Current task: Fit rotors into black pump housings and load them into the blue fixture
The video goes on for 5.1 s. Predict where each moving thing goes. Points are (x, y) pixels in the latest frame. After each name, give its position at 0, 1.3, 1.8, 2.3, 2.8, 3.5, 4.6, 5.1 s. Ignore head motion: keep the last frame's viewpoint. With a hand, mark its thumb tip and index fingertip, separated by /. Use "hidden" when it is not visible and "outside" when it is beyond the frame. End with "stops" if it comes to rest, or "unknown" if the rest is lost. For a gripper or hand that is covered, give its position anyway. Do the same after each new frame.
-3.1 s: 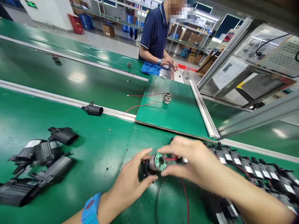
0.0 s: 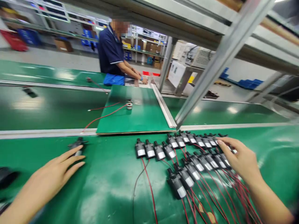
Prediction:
black pump housing: (78, 147) (98, 173) (107, 195) (112, 198) (111, 193) (116, 188) (257, 165) (243, 164)
rotor with green circuit board and red wires: (129, 106) (124, 131) (114, 182) (120, 187) (118, 185) (119, 183) hidden hidden
left hand: (84, 157)/(82, 158) (105, 179)/(102, 156) (114, 201)/(118, 172) (121, 206)/(121, 176) (118, 196)/(111, 173) (116, 196)/(124, 192) unknown
right hand: (217, 142)/(215, 139) (119, 125)/(119, 125) (115, 218)/(105, 176) (116, 205)/(114, 181) (116, 211)/(110, 177) (123, 203)/(118, 183) (255, 172)/(266, 166) (242, 166)/(244, 164)

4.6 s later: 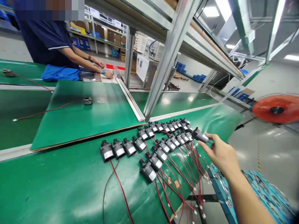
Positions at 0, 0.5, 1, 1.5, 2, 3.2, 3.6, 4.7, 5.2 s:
black pump housing: hidden hidden hidden (72, 202) (80, 193) (84, 196) (81, 201) (137, 178) (132, 179)
rotor with green circuit board and red wires: (87, 100) (87, 100) (87, 100) (87, 101) (65, 159) (73, 196) (77, 201) hidden hidden
bunch of black pumps with red wires: (152, 167) (152, 167) (152, 167) (152, 167) (152, 167) (152, 167) (152, 167) (148, 173) (142, 176)
right hand: (200, 141)/(206, 135) (195, 140)/(197, 138) (168, 125)/(168, 120) (81, 104)/(86, 95) (45, 170)/(45, 156) (57, 221)/(63, 199) (63, 215)/(64, 203) (154, 193)/(144, 165) (143, 202)/(138, 170)

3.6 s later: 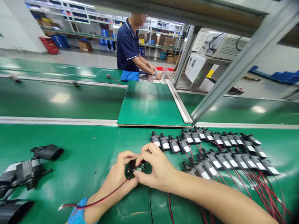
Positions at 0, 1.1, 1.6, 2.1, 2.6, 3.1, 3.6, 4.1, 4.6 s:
black pump housing: (136, 168) (185, 183) (180, 182) (176, 178) (196, 193) outside hidden hidden hidden
bunch of black pumps with red wires: (196, 171) (193, 178) (185, 178) (179, 178) (197, 190) outside (279, 191) (266, 185) (281, 197)
left hand: (137, 171)/(137, 158) (176, 179)/(184, 169) (173, 185)/(178, 168) (167, 181)/(172, 166) (187, 195)/(177, 156) unknown
right hand: (136, 171)/(137, 164) (199, 201)/(192, 167) (186, 202)/(182, 169) (183, 204)/(182, 169) (196, 218)/(203, 183) unknown

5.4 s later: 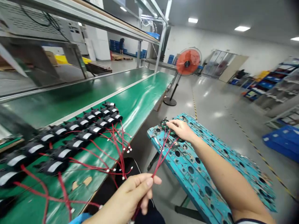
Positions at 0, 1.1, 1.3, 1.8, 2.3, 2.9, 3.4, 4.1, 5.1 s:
bunch of black pumps with red wires: (170, 128) (177, 138) stops
left hand: (155, 177)/(160, 183) (172, 151)/(174, 151) (173, 151)/(174, 151) (172, 154)/(173, 153) (178, 157)/(178, 158) (174, 140)/(172, 140) (177, 145)/(174, 145) (166, 126)/(165, 129) (173, 132)/(171, 136)
right hand: (166, 123)/(166, 127) (172, 129)/(172, 134) (173, 131)/(173, 135) (189, 133)/(183, 137) (175, 147)/(170, 149) (180, 153)/(178, 148) (189, 153)/(186, 152) (175, 124)/(173, 123) (181, 154)/(180, 147)

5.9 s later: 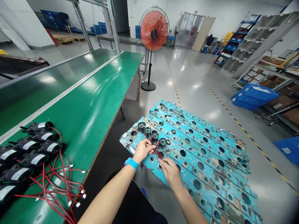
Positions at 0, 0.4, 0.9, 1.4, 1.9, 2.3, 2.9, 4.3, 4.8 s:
left hand: (155, 145)/(154, 144) (155, 145)/(154, 146) (156, 149)/(154, 149) (143, 165)/(140, 162) unknown
right hand: (163, 163)/(158, 157) (167, 166)/(164, 162) (165, 169)/(163, 162) (166, 168)/(163, 164) (167, 167)/(165, 162) (97, 212)/(81, 210) outside unknown

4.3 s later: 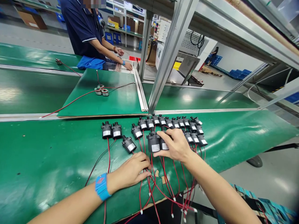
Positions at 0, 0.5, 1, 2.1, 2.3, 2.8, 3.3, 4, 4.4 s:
bunch of black pumps with red wires: (160, 141) outside outside outside outside outside outside outside outside
left hand: (151, 175)/(151, 171) (150, 177)/(149, 175) outside outside outside outside outside outside outside
right hand: (154, 157)/(158, 133) outside outside outside outside outside outside outside outside

